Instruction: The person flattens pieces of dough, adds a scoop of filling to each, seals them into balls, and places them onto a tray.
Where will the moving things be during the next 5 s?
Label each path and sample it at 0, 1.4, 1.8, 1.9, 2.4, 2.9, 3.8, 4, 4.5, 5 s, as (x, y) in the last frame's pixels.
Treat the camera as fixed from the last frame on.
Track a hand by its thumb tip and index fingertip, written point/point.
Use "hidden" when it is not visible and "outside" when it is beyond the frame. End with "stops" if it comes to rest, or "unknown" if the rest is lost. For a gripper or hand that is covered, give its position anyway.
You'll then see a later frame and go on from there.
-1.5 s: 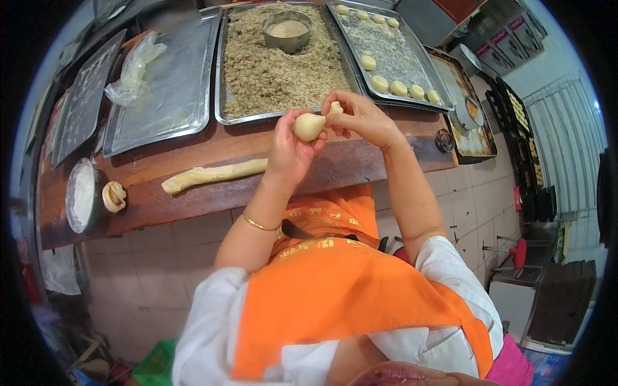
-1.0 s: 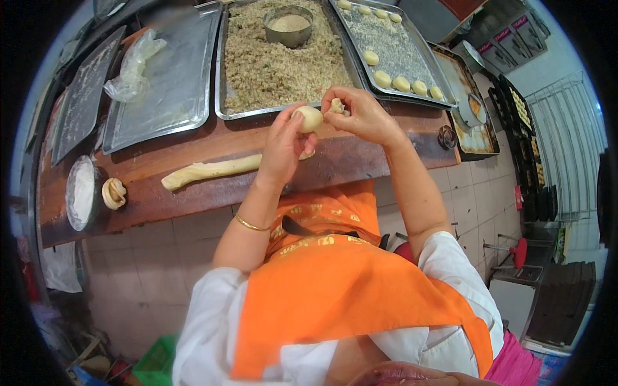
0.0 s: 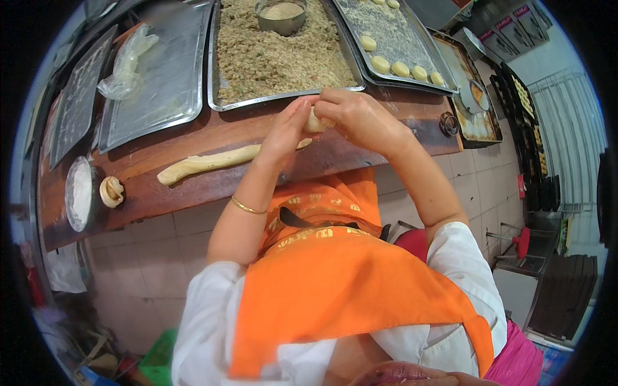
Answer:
round filled dough ball: (315, 121) hidden (327, 128) (327, 130) (365, 84) (386, 52) stops
left hand: (309, 99)/(321, 102) (348, 119)/(353, 99) (330, 133)/(329, 108) (328, 137)/(329, 111) (328, 87)/(337, 89) (269, 134)/(271, 122) (212, 241)/(214, 238) (230, 247)/(231, 245) (250, 231)/(250, 231) (253, 260)/(253, 260)
right hand: (332, 120)/(324, 112) (377, 138)/(376, 125) (377, 135)/(374, 125) (367, 132)/(366, 122) (355, 94)/(364, 67) (380, 58)/(383, 46) (407, 197)/(406, 198) (411, 191)/(410, 190) (402, 161)/(399, 156) (347, 61)/(337, 56)

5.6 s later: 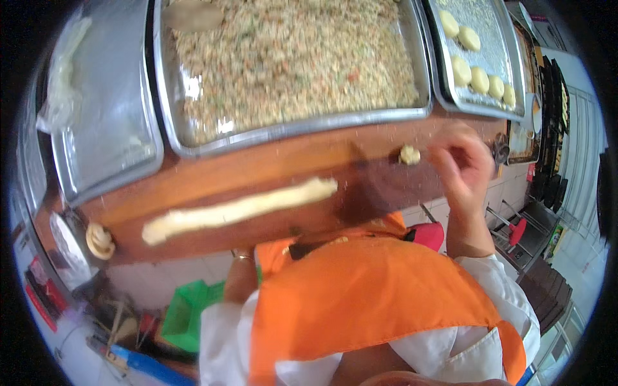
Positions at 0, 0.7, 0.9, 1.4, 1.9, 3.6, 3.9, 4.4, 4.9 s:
long dough log: (241, 209) (221, 212) (223, 215) (214, 217) (200, 211) (230, 221) (230, 221) (230, 221) (212, 218)
dough piece: hidden hidden hidden hidden (323, 189) (367, 201) (367, 201) (372, 205) hidden
left hand: (256, 223)/(253, 222) (287, 187)/(287, 173) (287, 185)/(290, 174) (280, 178)/(285, 171) (290, 174)/(287, 158) (362, 133)/(375, 116) (384, 137)/(398, 121) (377, 148)/(383, 129) (266, 191)/(262, 178)
right hand: (432, 151)/(432, 142) (308, 186)/(306, 166) (298, 186)/(292, 165) (302, 183)/(300, 168) (320, 185)/(309, 177) (390, 156)/(390, 136) (429, 160)/(432, 145) (413, 166)/(412, 156) (305, 194)/(301, 173)

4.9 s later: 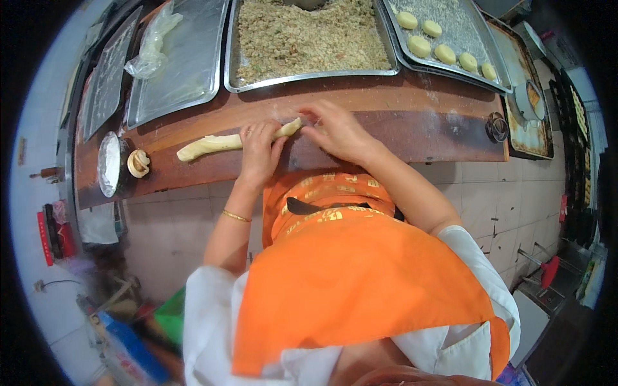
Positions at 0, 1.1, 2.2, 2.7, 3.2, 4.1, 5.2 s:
dough piece: hidden (329, 127) (353, 138) (349, 130) (318, 127) (305, 125) (301, 106)
left hand: (282, 139)/(279, 125) (298, 137)/(304, 115) (364, 112)/(371, 89) (335, 131)/(339, 109) (319, 127)/(329, 112) (308, 123)/(320, 109) (299, 97)/(307, 90)
right hand: (306, 130)/(304, 113) (337, 125)/(337, 110) (394, 109)/(392, 103) (371, 61)/(368, 50) (357, 57)/(354, 44) (360, 16)/(343, 24) (360, 14)/(349, 27)

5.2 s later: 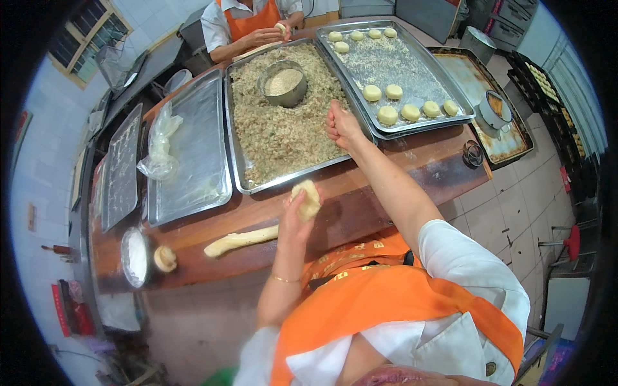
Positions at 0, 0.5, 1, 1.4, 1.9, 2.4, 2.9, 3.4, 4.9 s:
dough piece: (306, 199) (310, 145) (307, 137) (310, 127) (312, 145) (308, 139) (311, 152) (314, 168) (341, 165)
handful of nut filling: hidden hidden hidden (312, 126) (313, 143) (309, 137) hidden hidden hidden
left hand: (302, 190)/(307, 182) (296, 130)/(307, 125) (302, 133)/(306, 131) (284, 120)/(307, 113) (289, 133)/(302, 131) (287, 138)/(302, 127) (295, 138)/(305, 135) (295, 148)/(305, 145) (312, 162)/(331, 150)
right hand: (333, 101)/(327, 116) (312, 140)/(302, 123) (313, 144)/(310, 133) (316, 131)/(313, 122) (311, 143)/(304, 119) (313, 138)/(313, 106) (312, 157)/(303, 132) (314, 176)/(293, 142) (318, 171)/(307, 163)

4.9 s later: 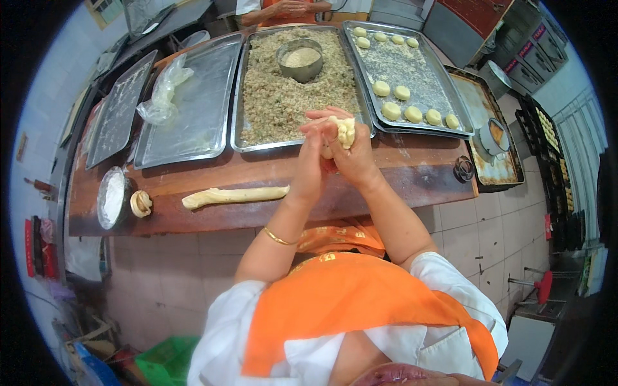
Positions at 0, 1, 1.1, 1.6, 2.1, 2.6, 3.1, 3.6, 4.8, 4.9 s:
dough piece: (341, 135) (332, 147) (335, 147) (338, 145) (340, 148) (336, 149) (334, 147) (322, 149) stops
small dough scrap: hidden (358, 131) (360, 134) (366, 129) (366, 128) (362, 126) (363, 127) (343, 131) (341, 137) (341, 137)
left hand: (313, 126)/(334, 121) (319, 132)/(340, 128) (323, 134)/(342, 131) (326, 136)/(338, 137) (330, 140)/(341, 141) (334, 144)/(338, 128) (331, 141)/(333, 134) (311, 136)/(323, 133) (304, 134)/(323, 135) (302, 134)/(322, 137)
right hand: (319, 131)/(309, 126) (350, 116)/(312, 116) (347, 120)/(309, 122) (354, 117)/(309, 116) (353, 116)/(307, 125) (350, 115)/(307, 122) (349, 111)/(308, 126) (330, 135)/(332, 134) (337, 142)/(335, 138) (337, 144)/(335, 138)

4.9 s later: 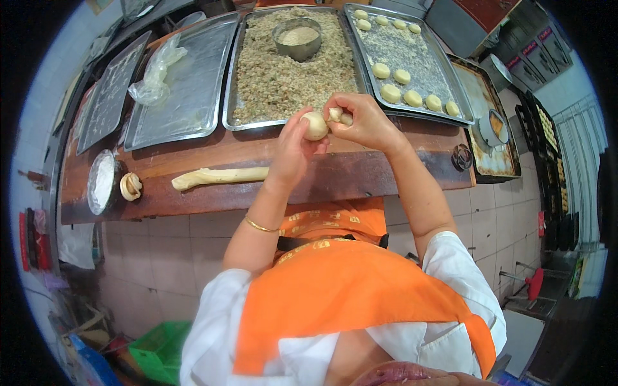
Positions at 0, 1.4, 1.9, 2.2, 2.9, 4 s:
dough piece: (314, 125) (323, 164) (318, 162) (316, 161) (342, 150) (419, 80)
small dough scrap: (339, 116) (350, 159) stops
left hand: (297, 111)/(318, 115) (352, 138)/(352, 124) (344, 147)/(351, 129) (319, 123)/(327, 121) (326, 128)/(343, 131) (268, 178)/(268, 163)
right hand: (335, 123)/(332, 117) (378, 155)/(375, 140) (383, 164)/(379, 154) (395, 171)/(391, 163) (346, 161)/(349, 130) (414, 87)/(414, 85)

